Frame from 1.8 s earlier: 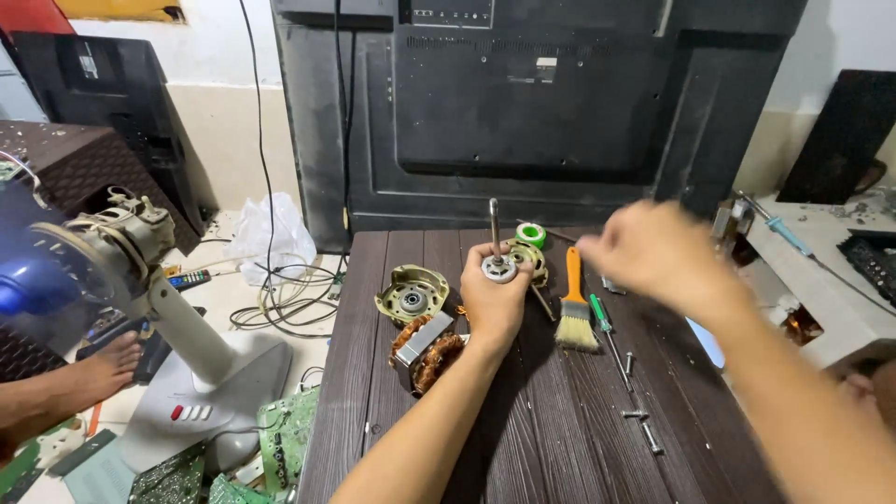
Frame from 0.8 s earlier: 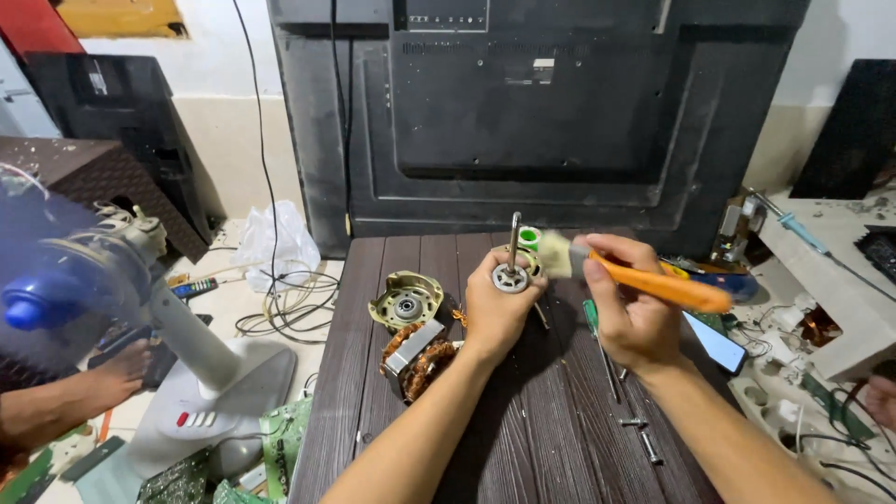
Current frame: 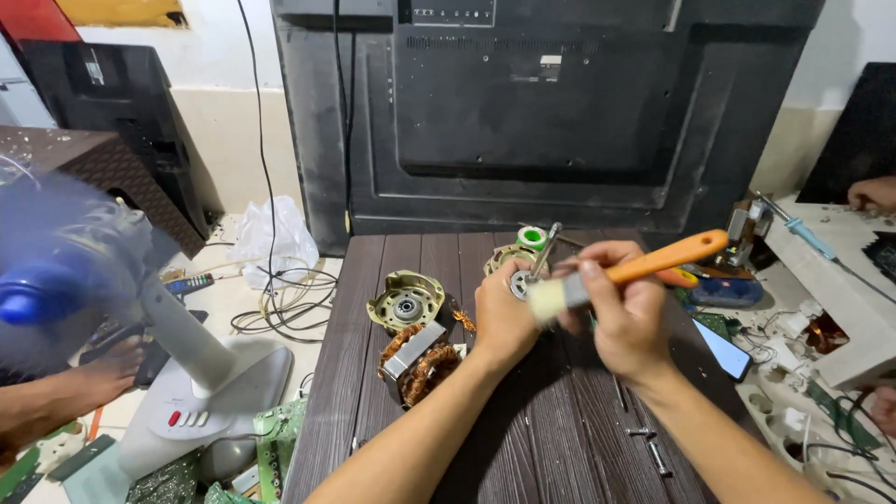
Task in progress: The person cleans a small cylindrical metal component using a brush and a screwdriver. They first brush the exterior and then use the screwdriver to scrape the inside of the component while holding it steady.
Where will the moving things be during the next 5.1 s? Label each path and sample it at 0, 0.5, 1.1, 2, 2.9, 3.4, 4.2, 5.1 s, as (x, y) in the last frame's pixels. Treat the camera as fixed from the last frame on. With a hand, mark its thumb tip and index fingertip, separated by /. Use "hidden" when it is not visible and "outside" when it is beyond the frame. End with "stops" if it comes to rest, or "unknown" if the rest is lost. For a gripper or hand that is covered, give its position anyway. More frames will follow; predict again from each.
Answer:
cylindrical metal rotor with shaft: (525, 284) (522, 284) (521, 277) (517, 283) (518, 300) (519, 300) (521, 302) (514, 305)
orange-handled paintbrush: (623, 272) (632, 275) (594, 330) (632, 276) (634, 324) (613, 279) (650, 280) (597, 304)
left hand: (565, 300)/(544, 278) (558, 298)/(542, 275) (549, 291)/(530, 273) (554, 287)/(536, 271) (555, 308)/(540, 289) (553, 309)/(536, 286) (558, 310)/(537, 282) (552, 317)/(534, 292)
right hand: (587, 261)/(587, 258) (594, 258)/(589, 269) (542, 299)/(540, 305) (592, 264)/(592, 270) (578, 309)/(570, 316) (582, 278)/(580, 292) (615, 266)/(604, 280) (580, 295)/(571, 306)

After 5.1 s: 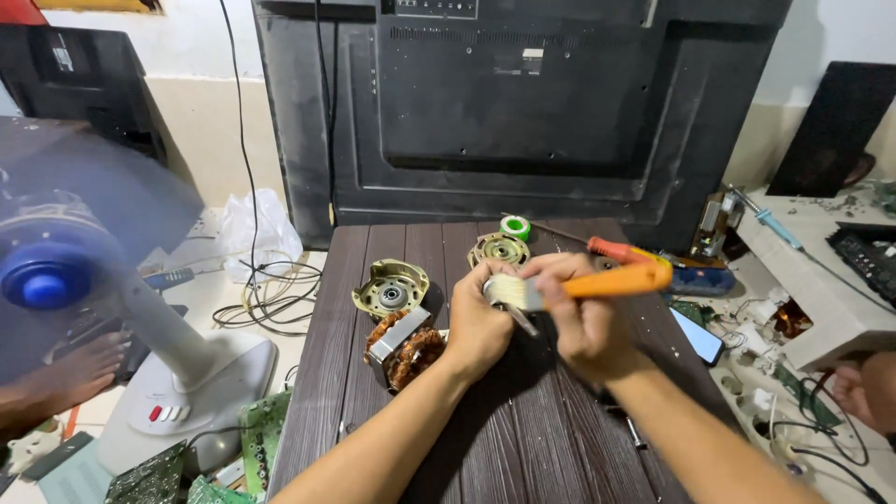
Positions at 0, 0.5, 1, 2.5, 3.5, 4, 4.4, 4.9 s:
cylindrical metal rotor with shaft: (498, 291) (503, 288) (504, 272) (504, 285) (498, 283) (498, 282) (507, 291) (510, 294)
orange-handled paintbrush: (578, 286) (620, 271) (557, 309) (608, 268) (618, 256) (552, 282) (529, 278) (529, 278)
left hand: (536, 302)/(518, 278) (530, 303)/(522, 266) (529, 294)/(513, 260) (531, 297)/(507, 262) (535, 291)/(506, 261) (510, 287)/(500, 263) (486, 254)/(513, 262) (484, 253)/(511, 262)
right hand: (562, 277)/(553, 289) (591, 260)/(579, 272) (536, 290)/(536, 294) (570, 266)/(564, 262) (587, 255)/(586, 263) (553, 268)/(558, 240) (509, 300)/(514, 283) (518, 286)/(513, 280)

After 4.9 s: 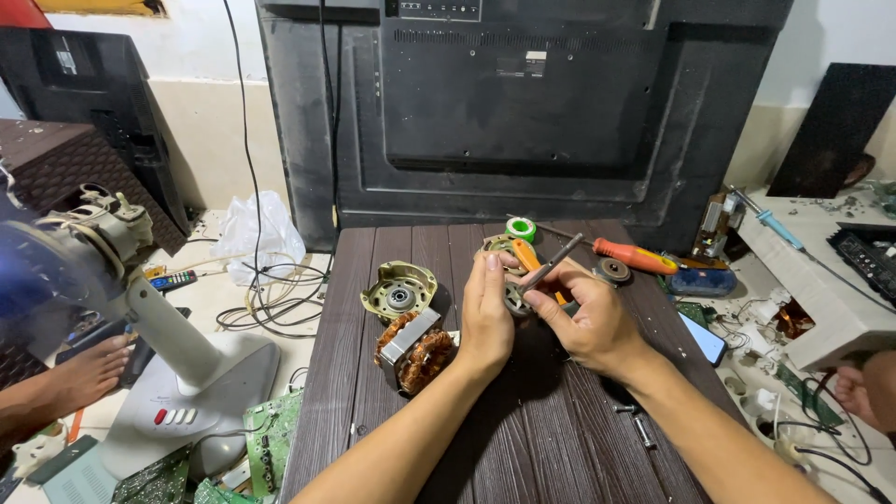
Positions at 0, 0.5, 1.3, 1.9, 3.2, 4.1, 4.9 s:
orange-handled paintbrush: (546, 280) (546, 280) (546, 280) (546, 280) (546, 280) (546, 280) (553, 303)
left hand: (491, 256)/(517, 265) (487, 258)/(515, 268) (497, 255)/(526, 266) (499, 259)/(521, 256) (489, 256)/(520, 262) (486, 253)/(521, 279) (470, 249)/(512, 268)
right hand: (525, 288)/(520, 282) (524, 296)/(517, 282) (534, 287)/(536, 283) (557, 269)/(550, 272) (530, 284)/(525, 282) (526, 290)/(534, 283) (544, 311)/(555, 309)

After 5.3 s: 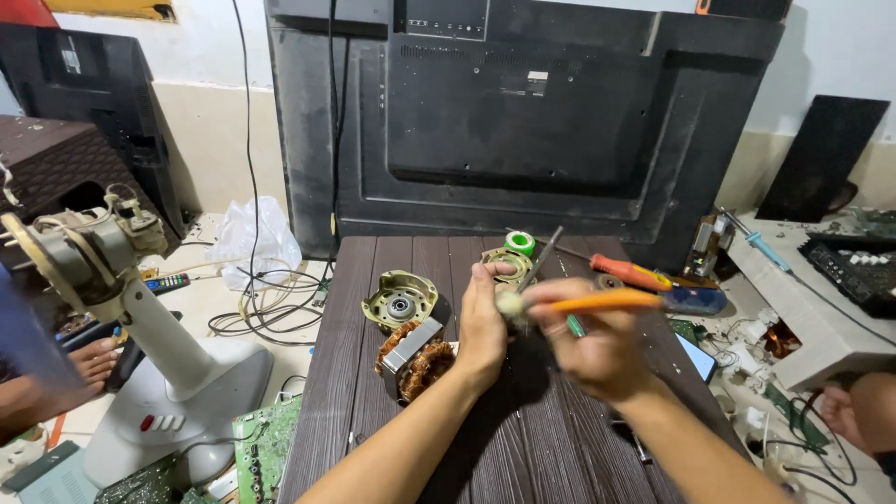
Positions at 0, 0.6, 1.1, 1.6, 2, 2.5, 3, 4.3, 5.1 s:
cylindrical metal rotor with shaft: (512, 304) (511, 305) (510, 303) (506, 310) (515, 319) (523, 329) (530, 332) (523, 318) (498, 303)
orange-handled paintbrush: (581, 302) (592, 338) (560, 300) (579, 285) (582, 315) (588, 373) (588, 373) (588, 373) hidden
small round washer: hidden hidden hidden hidden hidden (528, 329) (539, 328) (646, 258) (535, 350)
left hand: (471, 266)/(509, 273) (464, 269)/(498, 276) (466, 269)/(500, 274) (461, 269)/(498, 276) (473, 270)/(506, 287) (501, 271)/(530, 294) (507, 274)/(537, 297) (499, 261)/(531, 293) (455, 257)/(500, 271)
right hand: (535, 299)/(541, 293) (544, 318)/(539, 313) (554, 298)/(542, 293) (568, 306)/(577, 302) (521, 332)/(519, 294) (533, 343)/(527, 320) (544, 339)/(541, 318) (647, 271)/(642, 253) (543, 359)/(526, 344)

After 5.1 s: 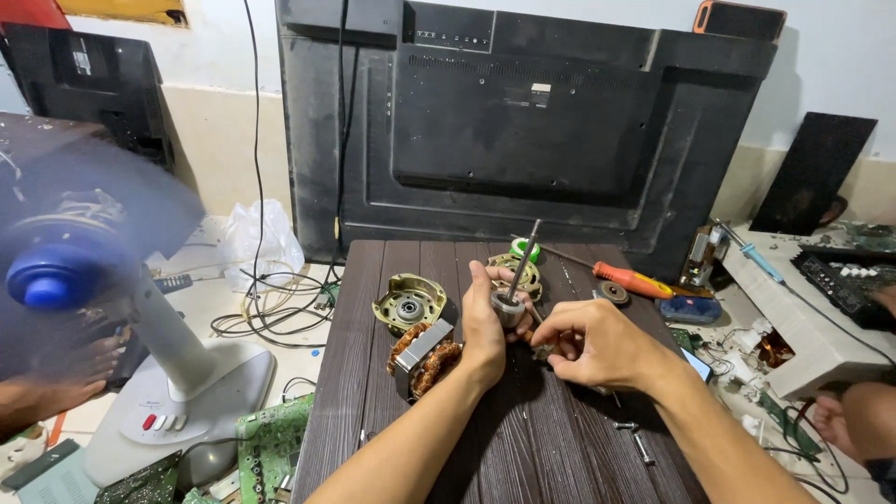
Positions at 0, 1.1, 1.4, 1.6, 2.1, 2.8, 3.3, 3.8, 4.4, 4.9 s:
cylindrical metal rotor with shaft: (508, 307) (512, 322) (507, 317) (505, 314) (501, 313) (499, 316) (489, 308) (497, 312) stops
orange-handled paintbrush: hidden (574, 357) (591, 335) (584, 343) (582, 338) (633, 292) (562, 319) (596, 310) (582, 339) (582, 339)
green-handled screwdriver: (613, 393) (613, 393) (613, 393) (613, 393) (613, 393) (613, 393) (613, 393) (613, 393) (570, 348) (532, 308)
small round washer: (543, 353) (541, 373) stops
left hand: (467, 261)/(510, 276) (461, 270)/(528, 305) (453, 269)/(516, 295) (454, 270)/(511, 294) (446, 267)/(506, 293) (452, 272)/(505, 293) (449, 274)/(497, 291) (451, 269)/(505, 293) stops
right hand: (551, 361)/(535, 347) (557, 364)/(568, 343) (578, 355)/(590, 338) (579, 354)/(581, 349) (559, 348)/(571, 337) (593, 299)/(616, 299) (549, 312)/(560, 317) (582, 330)/(577, 309) (573, 312)/(572, 304) (561, 327)/(543, 311)

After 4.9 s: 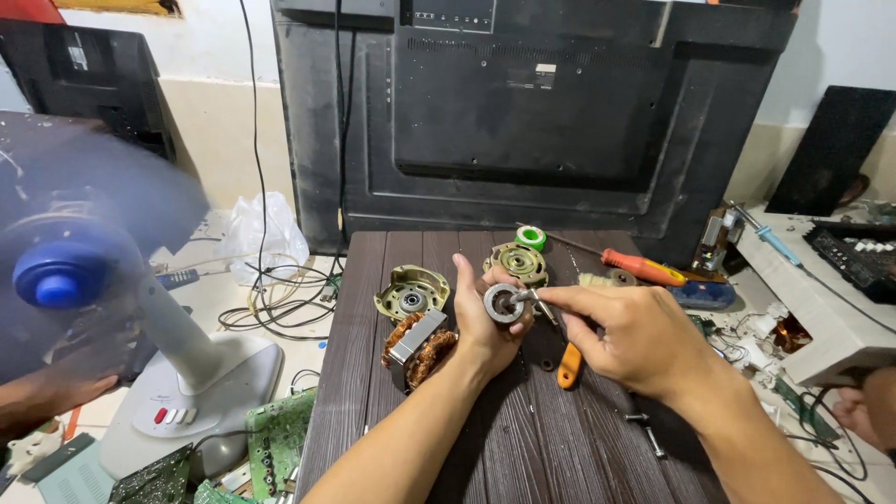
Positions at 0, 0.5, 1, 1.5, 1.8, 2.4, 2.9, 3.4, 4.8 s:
cylindrical metal rotor with shaft: (504, 302) (505, 303) (501, 300) (501, 303) (502, 302) (532, 304) (524, 359) (523, 377) (523, 389)
green-handled screwdriver: (536, 298) (530, 304) (529, 308) (531, 311) (534, 311) (619, 292) (584, 314) (613, 263) (603, 356)
left hand: (454, 257)/(512, 281) (455, 256)/(512, 280) (457, 255)/(505, 284) (457, 255)/(507, 286) (459, 255)/(509, 288) (485, 253)/(543, 286) (564, 401)/(525, 341) (541, 426)/(547, 371) (541, 427)/(541, 376)
right hand: (567, 316)/(548, 301) (551, 328)/(544, 322) (548, 335)/(553, 334) (554, 338)/(528, 318) (552, 337)/(531, 315) (552, 285)/(549, 279) (530, 338)/(525, 328) (605, 301)/(593, 251) (577, 378)/(582, 375)

